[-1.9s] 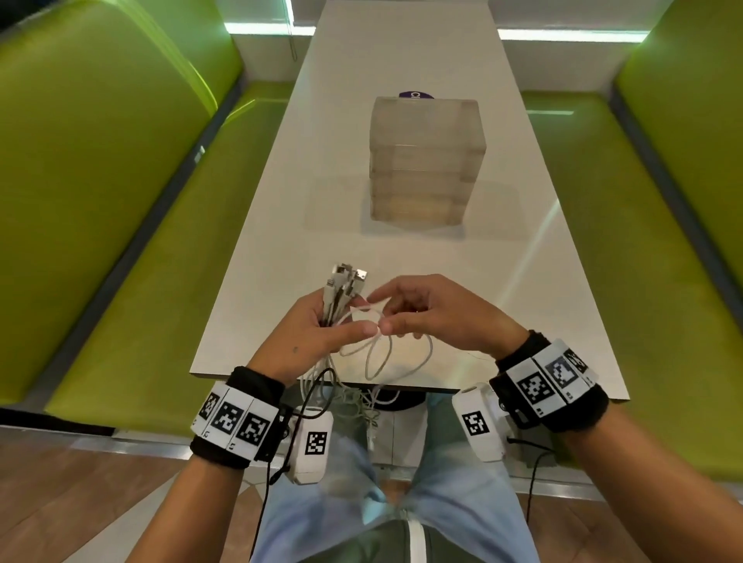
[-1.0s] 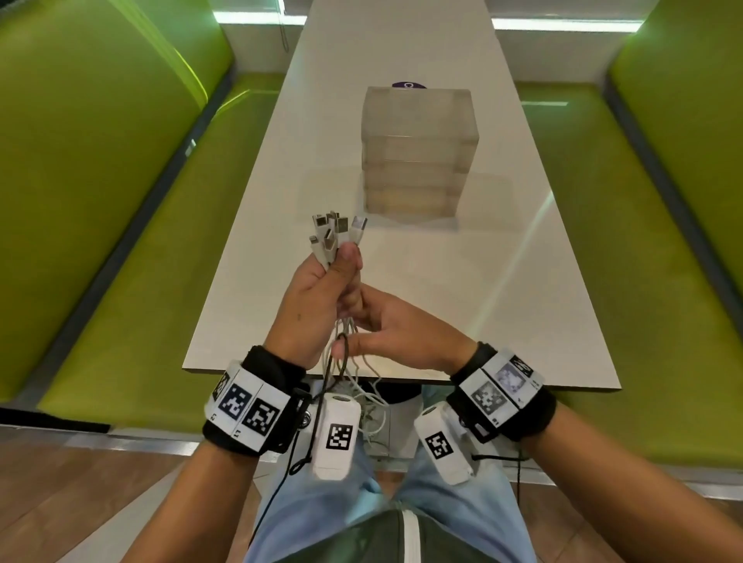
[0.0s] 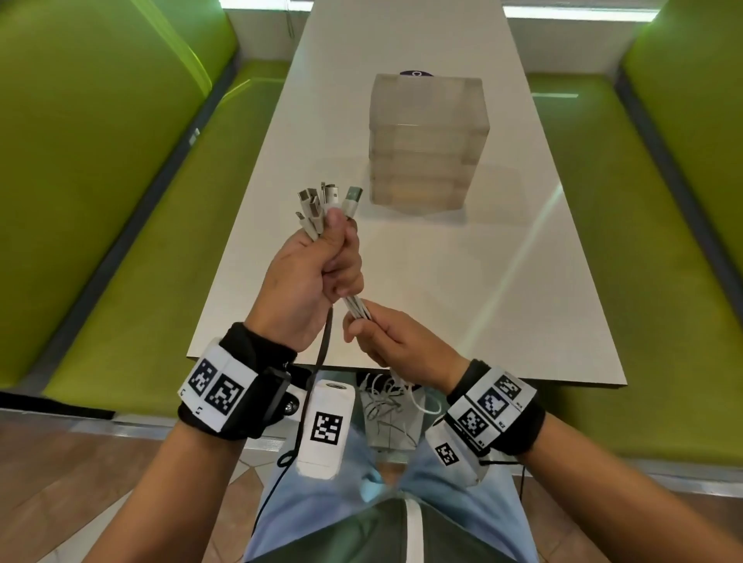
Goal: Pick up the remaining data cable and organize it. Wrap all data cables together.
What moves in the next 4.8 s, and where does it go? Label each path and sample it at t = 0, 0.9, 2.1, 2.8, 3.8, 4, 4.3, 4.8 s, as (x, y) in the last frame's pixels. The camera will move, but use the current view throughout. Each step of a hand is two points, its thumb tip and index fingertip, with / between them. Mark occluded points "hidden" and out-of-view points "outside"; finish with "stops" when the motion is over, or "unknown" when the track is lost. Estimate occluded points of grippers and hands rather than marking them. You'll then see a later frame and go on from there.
bundle of white data cables: (346, 284) (379, 289) (407, 290) (405, 309) (384, 286) (386, 284) (392, 300) (390, 313)
left hand: (335, 208)/(349, 242) (391, 228)/(396, 261) (422, 310)/(422, 281) (399, 301)/(401, 331) (368, 238)/(391, 249) (364, 239)/(385, 241) (378, 240)/(396, 255) (385, 239)/(395, 263)
right hand: (347, 317)/(347, 335) (367, 298)/(363, 311) (399, 272)/(396, 292) (408, 317)/(414, 331) (356, 309)/(366, 278) (358, 309)/(374, 305) (372, 312)/(385, 340) (372, 321)/(396, 351)

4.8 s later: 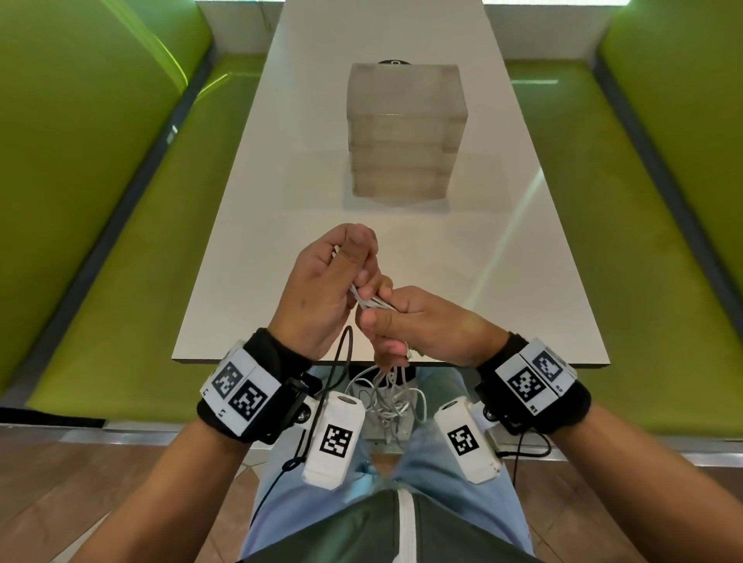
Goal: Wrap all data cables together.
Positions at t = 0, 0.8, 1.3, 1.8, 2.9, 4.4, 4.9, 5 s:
bundle of white data cables: (371, 304) (446, 133) (456, 99) (450, 183) (416, 298) (424, 325) (452, 188) (452, 190)
left hand: (363, 229)/(375, 253) (418, 264)/(422, 281) (408, 258)/(414, 292) (397, 287)/(395, 319) (384, 278)/(406, 339) (417, 321)/(435, 350) (408, 267)/(415, 307) (401, 266)/(412, 306)
right hand: (354, 312)/(379, 342) (437, 67)/(425, 117) outside/(450, 67) (430, 108)/(448, 167) (440, 316)/(435, 286) (427, 342)/(447, 342) (460, 209)/(490, 223) (462, 211)/(494, 222)

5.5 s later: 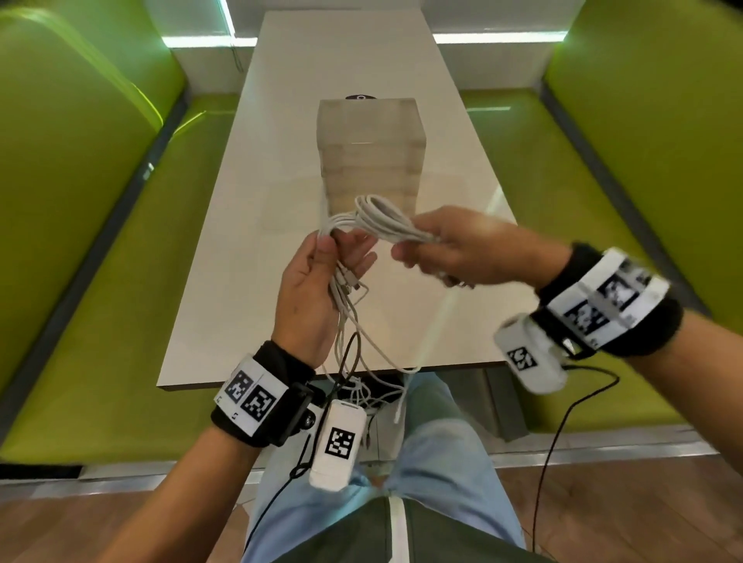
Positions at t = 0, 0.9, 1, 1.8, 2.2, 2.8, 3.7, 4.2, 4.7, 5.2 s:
bundle of white data cables: (377, 226) (358, 279) (349, 284) (354, 306) (366, 288) (420, 205) (424, 193) (421, 204) (389, 286) (386, 323)
left hand: (329, 238)/(357, 242) (349, 258)/(360, 237) (364, 271)/(342, 225) (360, 259)/(355, 269) (359, 264)/(357, 243) (388, 273)/(412, 310) (392, 285)/(423, 302) (364, 285)/(364, 328) (345, 275)/(398, 318) (413, 339)/(397, 361)
right hand: (393, 247)/(412, 263) (345, 299)/(354, 314) (337, 311)/(345, 324) (334, 325)/(332, 320) (336, 303)/(359, 329) (387, 184)/(397, 217) (393, 179)/(404, 211) (394, 223)/(413, 244) (407, 312)/(428, 301) (399, 356)/(405, 326)

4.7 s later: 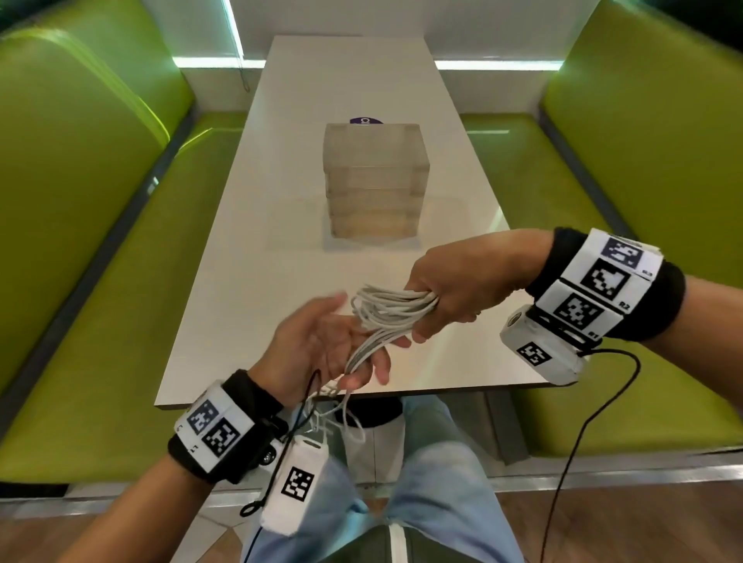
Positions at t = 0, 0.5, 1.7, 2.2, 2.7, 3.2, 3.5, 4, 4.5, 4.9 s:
bundle of white data cables: (395, 311) (390, 347) (396, 353) (411, 232) (403, 191) (350, 283) (352, 298) (341, 317) (341, 324) (371, 281)
left hand: (352, 301)/(403, 343) (418, 365)/(402, 387) (414, 368)/(392, 384) (377, 309)/(382, 336) (355, 285)/(367, 309) (326, 280)/(340, 260) (349, 287)/(335, 258) (344, 286)/(332, 279) (337, 278)/(338, 292) (387, 336)/(347, 279)
right hand: (412, 337)/(433, 327) (403, 382)/(409, 350) (399, 378)/(411, 376) (406, 265)/(431, 261) (389, 230)/(414, 232) (329, 316)/(359, 307) (338, 320)/(345, 323) (327, 352)/(328, 358) (320, 345)/(349, 364) (344, 297)/(359, 322)

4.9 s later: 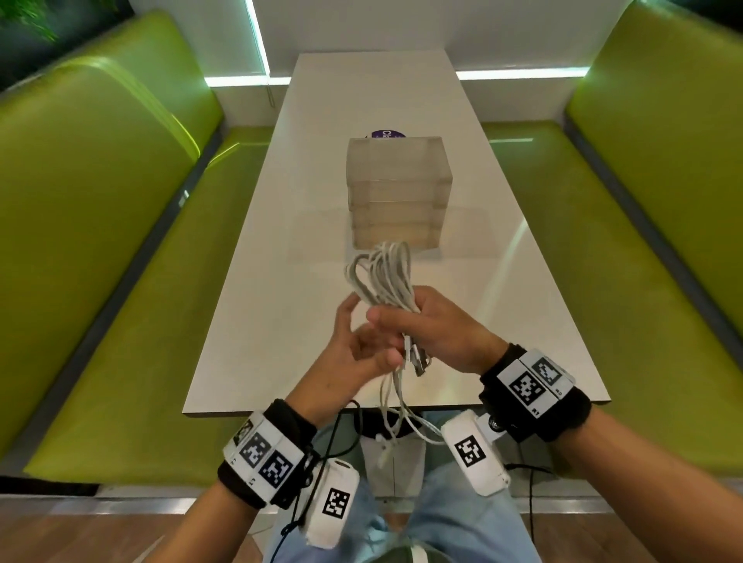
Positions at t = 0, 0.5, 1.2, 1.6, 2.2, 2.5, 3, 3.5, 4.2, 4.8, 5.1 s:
bundle of white data cables: (395, 296) (436, 241) (412, 313) (405, 359) (415, 368) (420, 344) (427, 287) (422, 263) (370, 298) (366, 327) (386, 305)
left hand: (411, 353)/(370, 293) (398, 333)/(401, 370) (398, 337)/(396, 366) (367, 301)/(425, 355) (422, 393)/(411, 406) (407, 354)/(428, 361) (389, 332)/(418, 331) (369, 307)/(382, 332) (320, 273)/(354, 266) (365, 286)/(359, 287) (381, 284)/(360, 252)
right hand: (368, 312)/(382, 338) (402, 249)/(420, 268) (408, 353)/(427, 347) (417, 367)/(415, 357) (417, 399)/(425, 388) (433, 368)/(442, 362) (429, 315)/(443, 310) (414, 296)/(440, 298) (352, 328)/(362, 330) (339, 352)/(351, 359) (359, 322)/(372, 338)

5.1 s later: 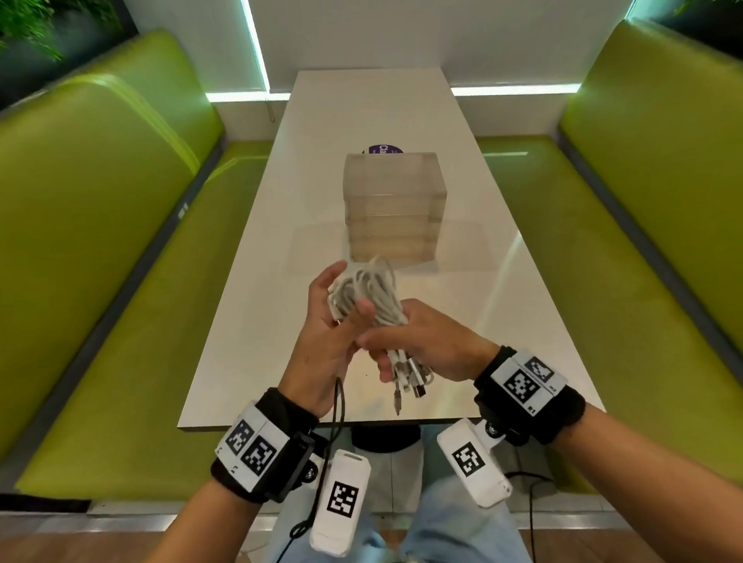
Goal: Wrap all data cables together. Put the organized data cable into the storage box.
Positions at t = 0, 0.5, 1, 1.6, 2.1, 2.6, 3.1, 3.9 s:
bundle of white data cables: (381, 319) (378, 329) (379, 323) (375, 324) (361, 346) (355, 329) (317, 280) (333, 292)
translucent plastic storage box with drawers: (394, 207) (394, 207) (394, 207) (394, 207) (394, 207) (394, 207) (389, 199) (389, 259)
left hand: (375, 299)/(355, 267) (307, 289)/(336, 263) (342, 310)/(330, 276) (374, 334)/(366, 305) (388, 329)/(381, 317) (374, 304)/(371, 320) (329, 280)/(319, 265) (356, 301)/(357, 265)
right hand: (354, 336)/(367, 352) (352, 344)/(358, 355) (354, 335)/(360, 345) (360, 354)/(351, 349) (342, 372)/(336, 385) (337, 358)/(339, 367) (334, 205)/(357, 182) (429, 278)/(409, 247)

